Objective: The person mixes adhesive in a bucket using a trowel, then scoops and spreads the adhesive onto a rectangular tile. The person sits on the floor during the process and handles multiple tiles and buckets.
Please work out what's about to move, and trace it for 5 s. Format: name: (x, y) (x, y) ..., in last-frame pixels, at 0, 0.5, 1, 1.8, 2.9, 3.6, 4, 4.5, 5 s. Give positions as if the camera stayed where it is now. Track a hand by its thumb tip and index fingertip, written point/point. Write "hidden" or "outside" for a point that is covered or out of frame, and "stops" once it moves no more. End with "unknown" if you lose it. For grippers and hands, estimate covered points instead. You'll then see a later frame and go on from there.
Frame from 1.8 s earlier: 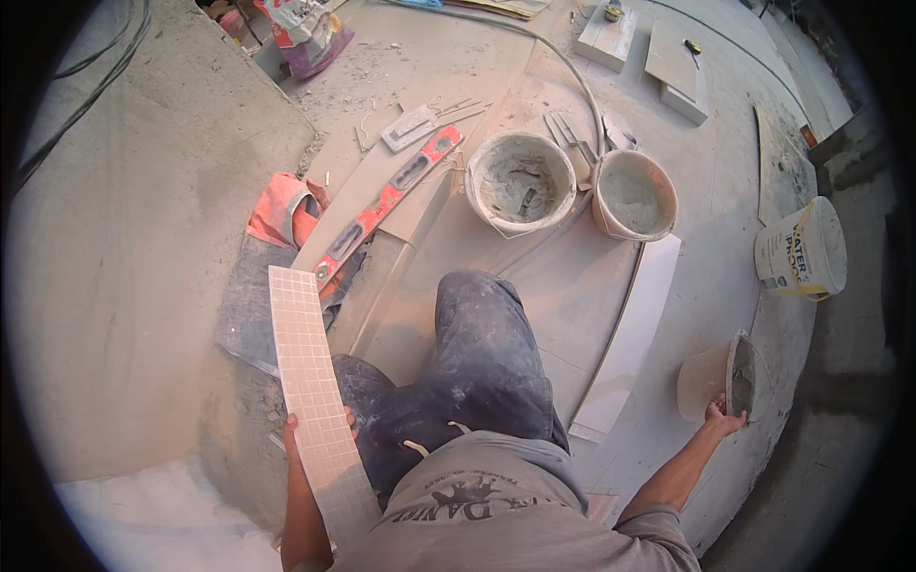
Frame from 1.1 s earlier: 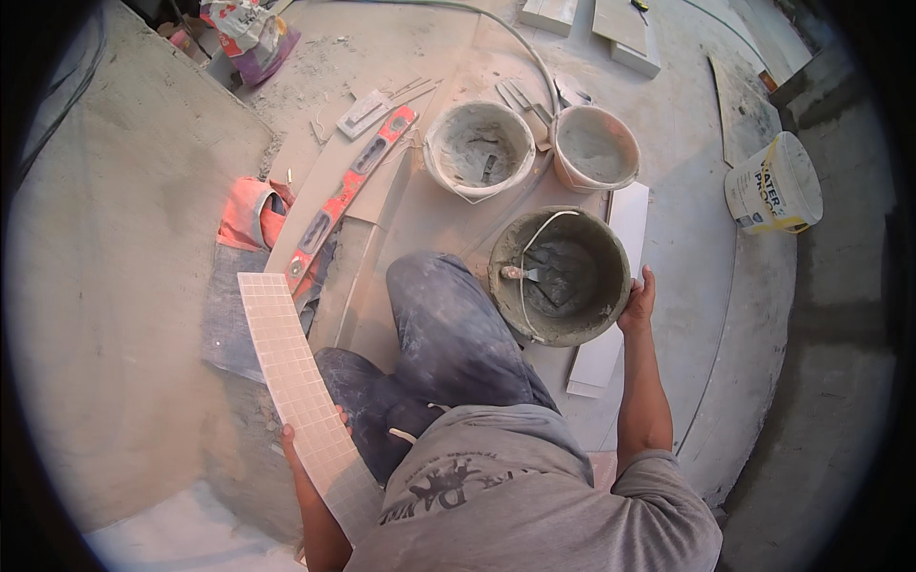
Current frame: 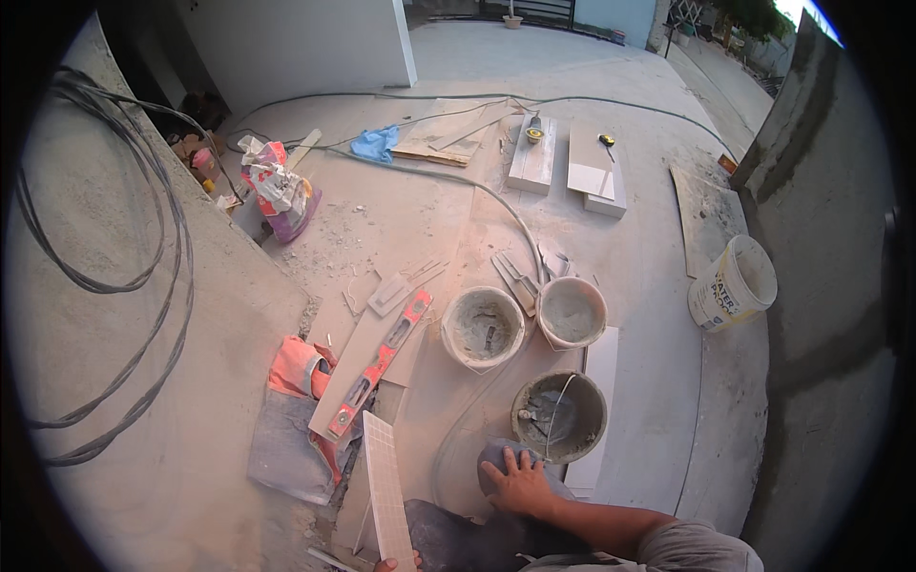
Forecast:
long beige tile: (386, 500) (443, 542) (495, 511) (653, 286) (750, 398) (729, 511) outside outside outside
wooden-handled trowel: hidden hidden (732, 264) (732, 264) (762, 273) (724, 317) (610, 390) (642, 403) (601, 419)
left hand: (392, 544)/(412, 535) (437, 568)/(436, 558) (497, 546)/(463, 555) (667, 296)/(645, 305) (782, 392)/(752, 414) (767, 510)/(735, 528) outside outside outside
right hand: (487, 499)/(482, 463) (626, 478)/(624, 483) (710, 495)/(699, 509) (759, 297)/(756, 304) (783, 291)/(780, 297) (744, 327)/(739, 328) (646, 403)/(633, 392) (667, 419)/(666, 406) (634, 434)/(620, 423)

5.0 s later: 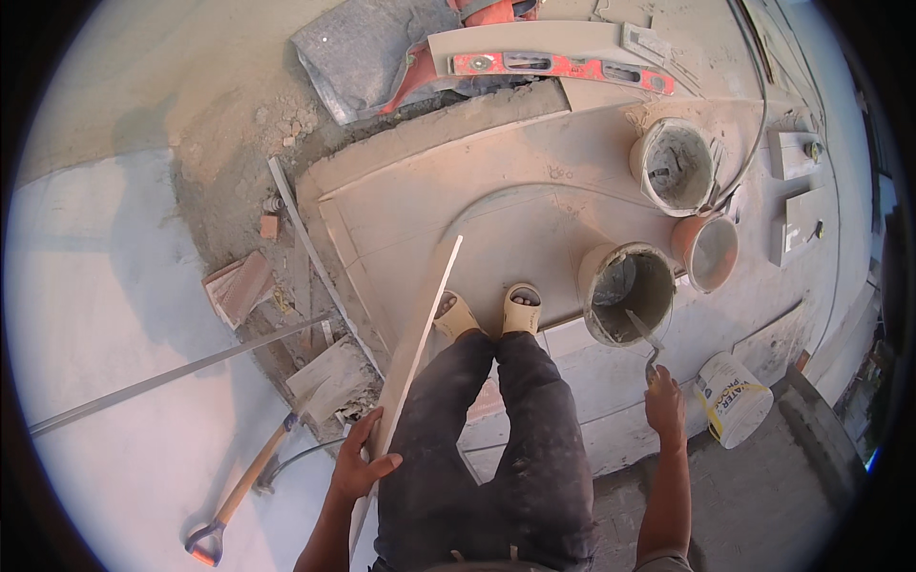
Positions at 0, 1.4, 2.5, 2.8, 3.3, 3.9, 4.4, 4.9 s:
long beige tile: (404, 372) (371, 244) (377, 259) (380, 259) (385, 252) (384, 250) (387, 245) (415, 210)
wooden-handled trowel: (651, 347) hidden (648, 276) (643, 273) (625, 275) (625, 280) (627, 280) (619, 281)
small putty knife: hidden (632, 250) (669, 163) stops
left hand: (398, 461)/(378, 411) (368, 305)/(338, 279) (384, 305)/(350, 278) (386, 306)/(351, 279) (390, 304)/(356, 276) (389, 304)/(354, 275) (389, 301)/(355, 270) (405, 271)/(377, 235)
right hand: (653, 392)/(656, 370) (630, 261)/(638, 257) (651, 300)/(651, 296) (660, 277)/(659, 280) (641, 280)/(642, 280) (636, 290)/(638, 288) (642, 290)/(642, 289) (619, 278)/(625, 274)

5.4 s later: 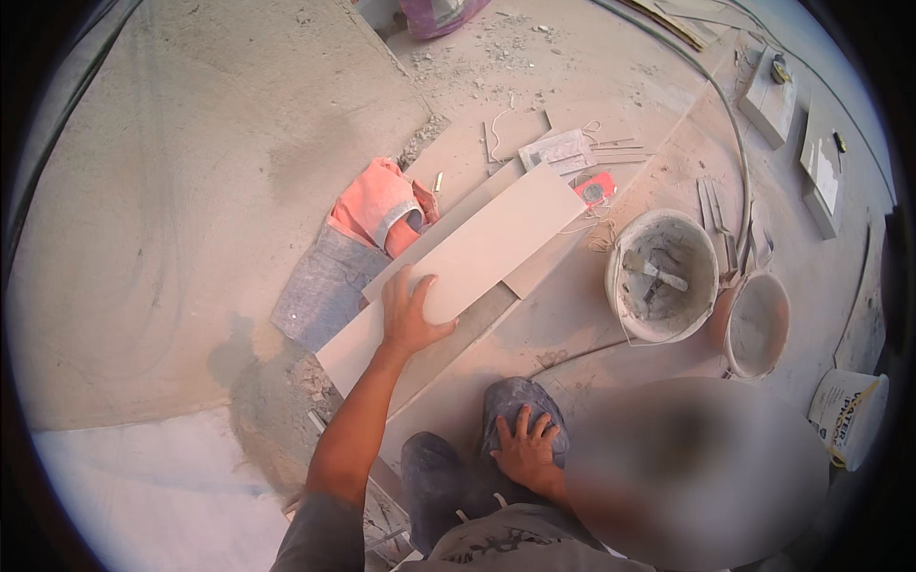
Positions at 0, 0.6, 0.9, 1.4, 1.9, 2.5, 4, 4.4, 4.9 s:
long beige tile: (458, 265) (491, 205) (496, 200) (497, 203) (474, 224) stops
wooden-handled trowel: (665, 436) (677, 437) (677, 437) (667, 424) (683, 424) (685, 501) (634, 511) (654, 482) (697, 458)
left hand: (449, 321)/(432, 279) (464, 249)/(459, 207) (460, 248)/(454, 202) (458, 256)/(444, 208) (467, 414)/(449, 386) (633, 492)/(647, 473) (644, 450)/(640, 428) (644, 460)/(640, 438) (640, 460)/(637, 433)
right hand: (492, 451)/(502, 416) (486, 446)/(495, 421) (484, 441)/(494, 415) (639, 444)/(643, 447) (682, 457)/(681, 459) (663, 522)/(655, 526) (621, 535)/(620, 535) (650, 505)/(657, 502) (685, 484)/(694, 482)

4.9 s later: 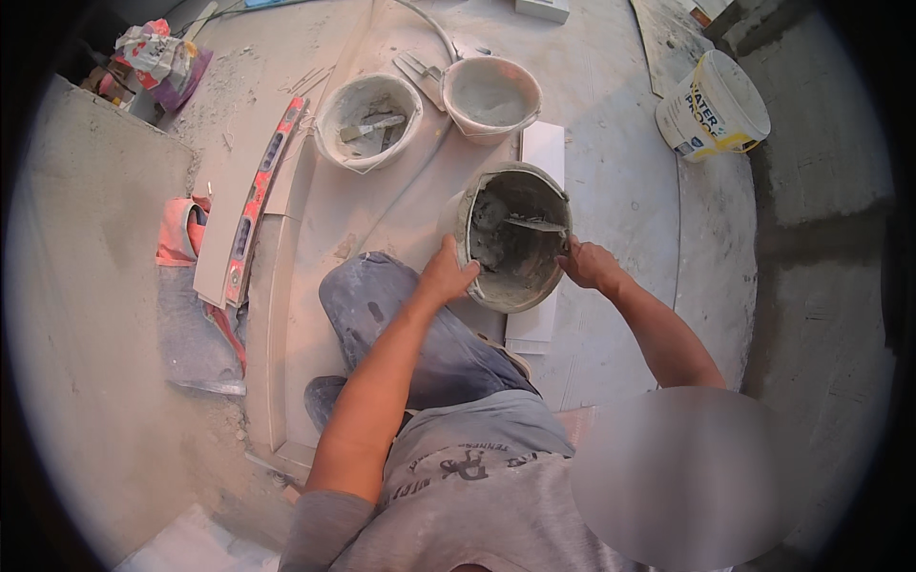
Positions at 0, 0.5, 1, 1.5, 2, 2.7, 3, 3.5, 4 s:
bucket of dark adhesive: (511, 236) (517, 242) (521, 247) (501, 244) (496, 255) (503, 268) (499, 266) (504, 263) (504, 260)
wooden-handled trowel: (555, 233) (549, 199) (575, 215) (535, 261) (530, 246) (470, 277) (490, 253) (473, 258) (481, 320)
left hand: (474, 262)/(452, 244) (493, 268)/(480, 250) (496, 273)/(481, 255) (452, 267)/(433, 247) (443, 275)/(429, 250) (442, 291)/(430, 267) (442, 289)/(436, 257) (449, 285)/(442, 260) (455, 281)/(444, 260)
right hand: (564, 260)/(575, 255) (560, 225)/(565, 214) (570, 253)/(584, 255) (534, 265)/(530, 263) (520, 257)/(533, 233) (495, 303)/(475, 267) (492, 274)/(490, 235) (502, 309)/(491, 268) (527, 340)/(501, 310)

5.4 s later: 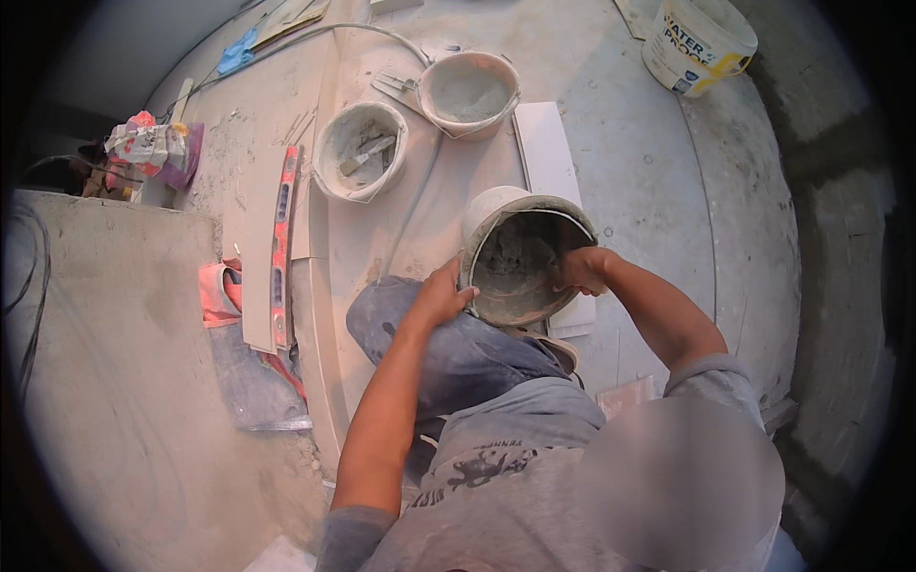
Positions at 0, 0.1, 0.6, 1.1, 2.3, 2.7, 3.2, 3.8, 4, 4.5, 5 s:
bucket of dark adhesive: (527, 257) (524, 255) (525, 256) (522, 253) (520, 254) (525, 255) (523, 246) (525, 248) (524, 245) (516, 233) (513, 234)
wooden-handled trowel: (552, 272) (546, 258) (538, 236) (524, 229) (535, 242) (541, 267) (545, 262) (500, 308) stops
left hand: (474, 291)/(467, 252) (471, 289)/(462, 252) (472, 292)/(466, 258) (471, 287)/(464, 252) (471, 290)/(462, 260) (475, 285)/(467, 252) (480, 284)/(472, 256) (481, 282)/(469, 256) (481, 276)/(467, 258) stops
right hand: (556, 282)/(568, 284) (570, 283)/(575, 284) (552, 252)/(550, 251) (556, 257)/(555, 245) (548, 265)/(549, 259) (567, 279)/(566, 271) (558, 264)/(565, 259) (510, 262)/(513, 261) (514, 256)/(518, 254) (514, 253)/(519, 252) (513, 246)/(519, 239)

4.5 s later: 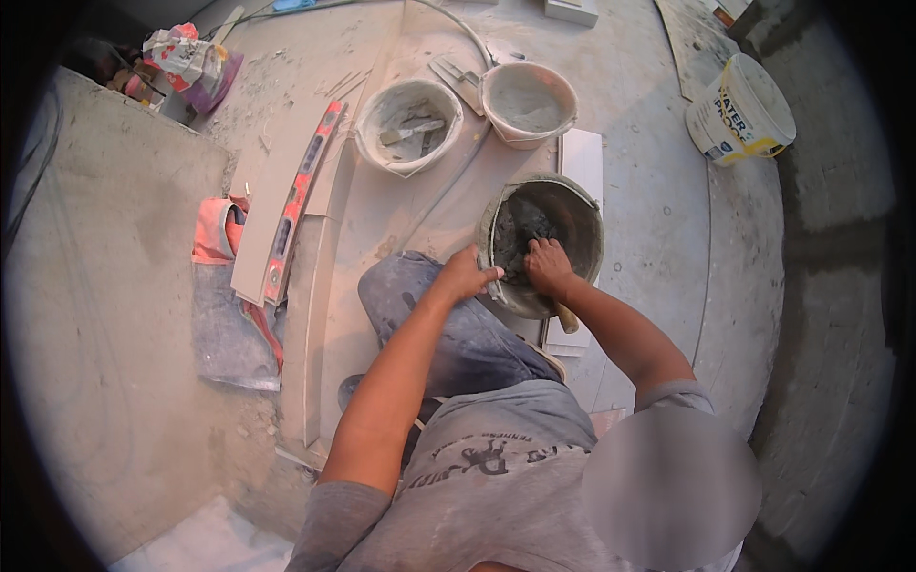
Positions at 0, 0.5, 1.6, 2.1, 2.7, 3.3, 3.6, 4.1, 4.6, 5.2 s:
bucket of dark adhesive: (542, 246) (540, 246) (538, 244) (546, 247) (552, 261) (555, 267) stops
wooden-handled trowel: (561, 310) (561, 310) (561, 310) (566, 262) (580, 260) (578, 264) (584, 245) (588, 253) (596, 244) (595, 246)
lump of hardened mortar: (530, 222) (528, 217) (406, 134) stops
left hand: (500, 272)/(488, 256) (501, 275)/(492, 255) (500, 276)/(492, 257) (508, 280)/(492, 261) (509, 289)/(494, 246) (511, 294)/(499, 250) (506, 294)/(494, 248) (507, 296)/(495, 249) (518, 296)/(503, 255) (515, 300)/(501, 263)
right hand: (530, 264)/(534, 264) (530, 257)/(536, 252) (545, 249)/(550, 241) (570, 274)/(571, 270) (579, 279)/(579, 280) (585, 300)/(585, 300) (583, 275)/(582, 271) (587, 277)/(583, 279) (583, 274)/(587, 265) (578, 271)/(582, 266)

